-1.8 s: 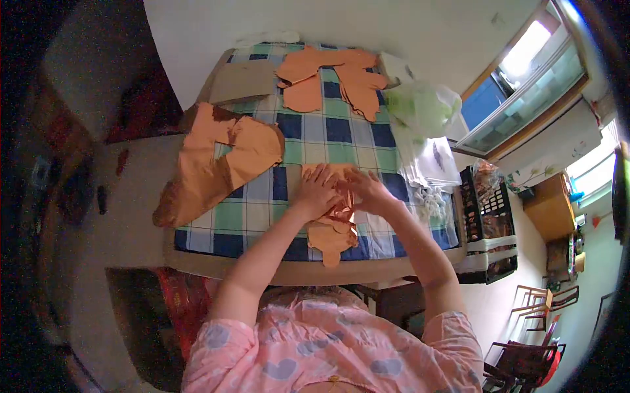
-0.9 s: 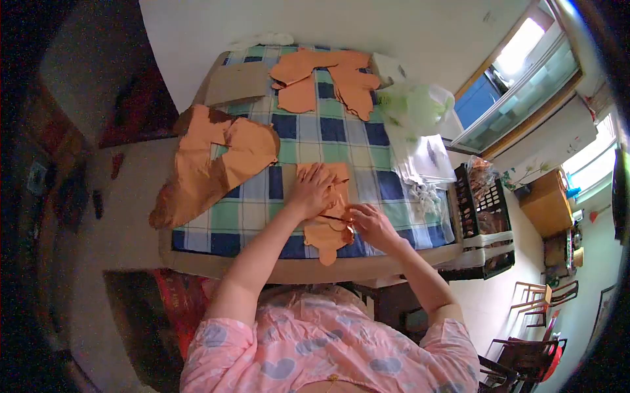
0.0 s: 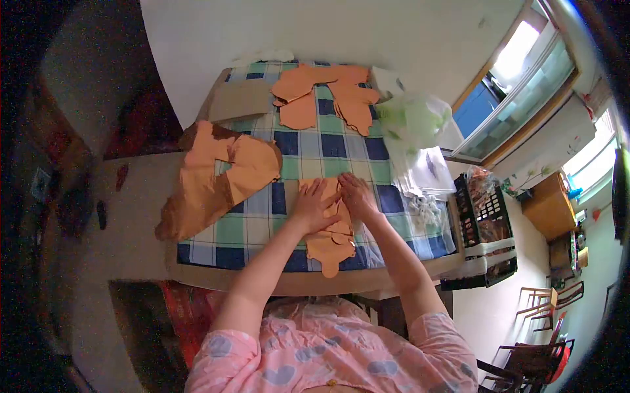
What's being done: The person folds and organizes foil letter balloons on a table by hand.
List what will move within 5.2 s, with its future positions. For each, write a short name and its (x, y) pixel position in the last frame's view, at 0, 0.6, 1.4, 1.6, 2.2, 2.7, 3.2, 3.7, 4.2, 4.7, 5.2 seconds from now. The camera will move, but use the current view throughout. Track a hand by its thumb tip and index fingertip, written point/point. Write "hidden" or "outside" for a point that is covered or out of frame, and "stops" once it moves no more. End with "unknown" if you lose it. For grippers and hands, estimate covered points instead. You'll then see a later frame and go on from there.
folded rose-gold foil letter balloon: (329, 224) (329, 224) (329, 225) (329, 225) (330, 225) (334, 200) (320, 196) (321, 205) (328, 190) (332, 189) (330, 195)
brown cardboard backing sheet: (321, 208) (321, 208) (321, 208) (326, 210) (423, 219) (335, 245) (335, 244) (335, 244) (335, 244) (325, 245) (330, 260)
left hand: (339, 218)/(338, 194) (336, 213)/(338, 192) (342, 221)/(341, 191) (341, 222)/(340, 192) (340, 220)/(339, 194) (334, 213)/(340, 193) (333, 210)/(337, 192) (330, 202)/(335, 182) (336, 206)/(338, 185) (339, 194)/(338, 170) (339, 195)/(335, 169)
right hand: (345, 190)/(342, 180) (348, 212)/(356, 206) (357, 223)/(369, 213) (354, 214)/(365, 209) (445, 233)/(445, 230) (356, 216)/(360, 210) (335, 198)/(327, 182) (313, 191)/(300, 182) (338, 174)/(340, 172) (339, 235)/(333, 220) (341, 188)/(340, 169)

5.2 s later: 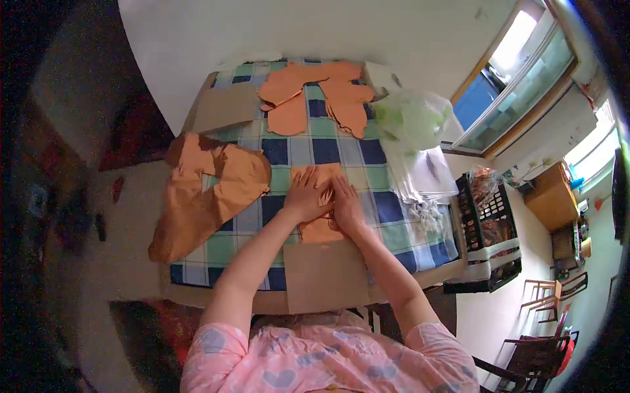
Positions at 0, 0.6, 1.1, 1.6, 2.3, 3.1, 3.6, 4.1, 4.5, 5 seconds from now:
folded rose-gold foil letter balloon: (323, 206) (317, 206) (318, 206) (322, 206) (320, 197) (318, 191) (319, 190) (319, 189) (320, 189) (338, 212)
brown cardboard backing sheet: (326, 275) (326, 275) (326, 275) (331, 272) (320, 248) stops
left hand: (333, 206)/(328, 177) (305, 213)/(310, 207) (304, 230)/(311, 218) (305, 229)/(314, 210) (313, 236)/(312, 215) (291, 168)/(281, 163) (312, 165)/(302, 159) (322, 167)/(311, 165) (319, 170)/(308, 165) (329, 209)/(325, 202)
right hand: (334, 200)/(333, 178) (335, 201)/(331, 183) (341, 196)/(342, 185) (362, 242)/(367, 240) (327, 243)/(325, 226) (328, 241)/(326, 223) (330, 237)/(330, 219) (330, 243)/(329, 221) (331, 242)/(330, 221) (333, 242)/(335, 223)

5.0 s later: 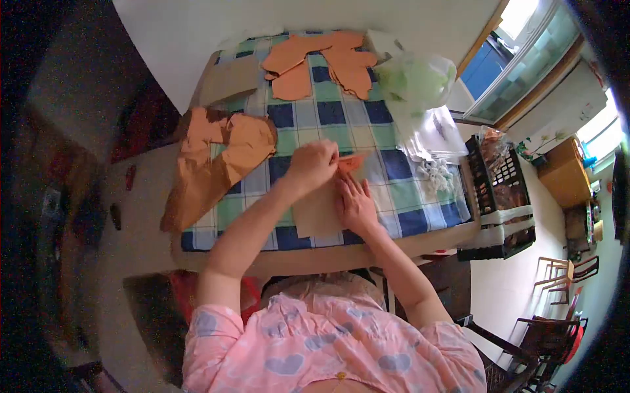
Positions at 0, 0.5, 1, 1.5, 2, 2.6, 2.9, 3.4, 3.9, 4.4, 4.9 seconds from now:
folded rose-gold foil letter balloon: (343, 165) (335, 186) (329, 188) stops
left hand: (334, 163)/(330, 156) (328, 205)/(327, 202) (326, 210)/(326, 198) (295, 166)/(290, 166) (312, 209)/(311, 195) (309, 204)/(306, 193) (310, 218)/(310, 210) (289, 180)/(281, 165) (294, 170)/(291, 171) (296, 166)/(292, 165) (314, 200)/(311, 180)
right hand: (341, 200)/(342, 180) (350, 198)/(345, 187) (327, 175)/(322, 162) (324, 184)/(323, 163) (328, 189)/(323, 171) (330, 193)/(320, 167) (332, 188)/(320, 165) (321, 186)/(318, 166) (325, 192)/(318, 173) (324, 189)/(320, 169) (327, 189)/(322, 169)

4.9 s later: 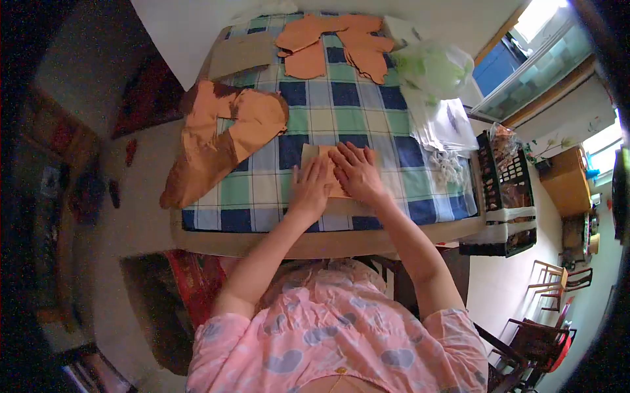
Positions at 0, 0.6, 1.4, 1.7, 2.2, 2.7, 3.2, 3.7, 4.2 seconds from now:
left hand: (325, 182)/(322, 161) (342, 167)/(340, 146) (335, 163)/(332, 142) (332, 163)/(329, 142) (331, 162)/(327, 141) (329, 161)/(325, 140) (335, 165)/(336, 153) (334, 164)/(334, 154) (327, 166)/(316, 144)
right hand: (338, 172)/(335, 150) (385, 158)/(386, 151) (378, 156)/(381, 153) (372, 151)/(379, 151) (369, 147)/(370, 146) (366, 146)/(367, 145) (367, 145)/(367, 142) (348, 160)/(347, 142) (346, 163)/(346, 145)

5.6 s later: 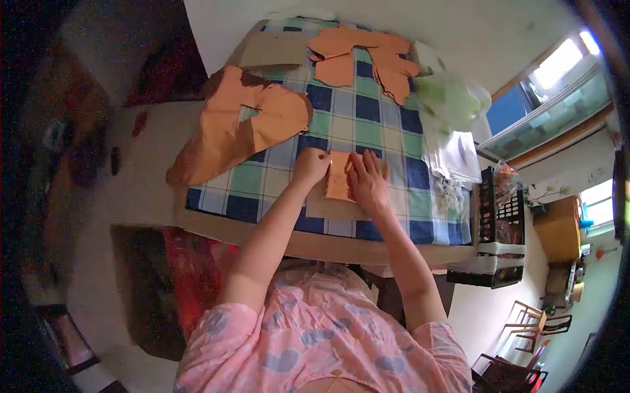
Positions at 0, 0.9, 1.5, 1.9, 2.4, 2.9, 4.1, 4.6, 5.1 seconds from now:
left hand: (327, 154)/(324, 158) (319, 160)/(323, 159) (320, 164)/(323, 162) (331, 166)/(326, 166) (334, 160)/(330, 160) (336, 155)/(332, 160) (315, 168)/(321, 160) (320, 166)/(322, 162) (329, 163)/(329, 159)

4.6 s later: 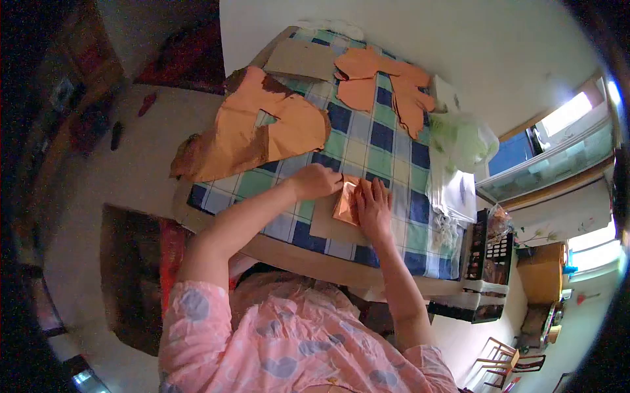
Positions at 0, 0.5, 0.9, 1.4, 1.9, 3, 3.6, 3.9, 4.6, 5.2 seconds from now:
left hand: (331, 187)/(334, 183) (340, 186)/(340, 181) (349, 181)/(342, 187) (345, 182)/(341, 182) (342, 186)/(338, 172) (344, 206)/(345, 187) (345, 206)/(345, 187) (344, 202)/(343, 186) (346, 213)/(345, 195) (346, 215)/(344, 194)
right hand: (357, 198)/(366, 182) (358, 197)/(363, 180) (357, 200)/(364, 182) (358, 201)/(363, 183) (359, 198)/(365, 181) (345, 246)/(351, 216) (354, 211)/(357, 188) (351, 187)/(347, 169) (348, 187)/(345, 169) (347, 194)/(343, 169)

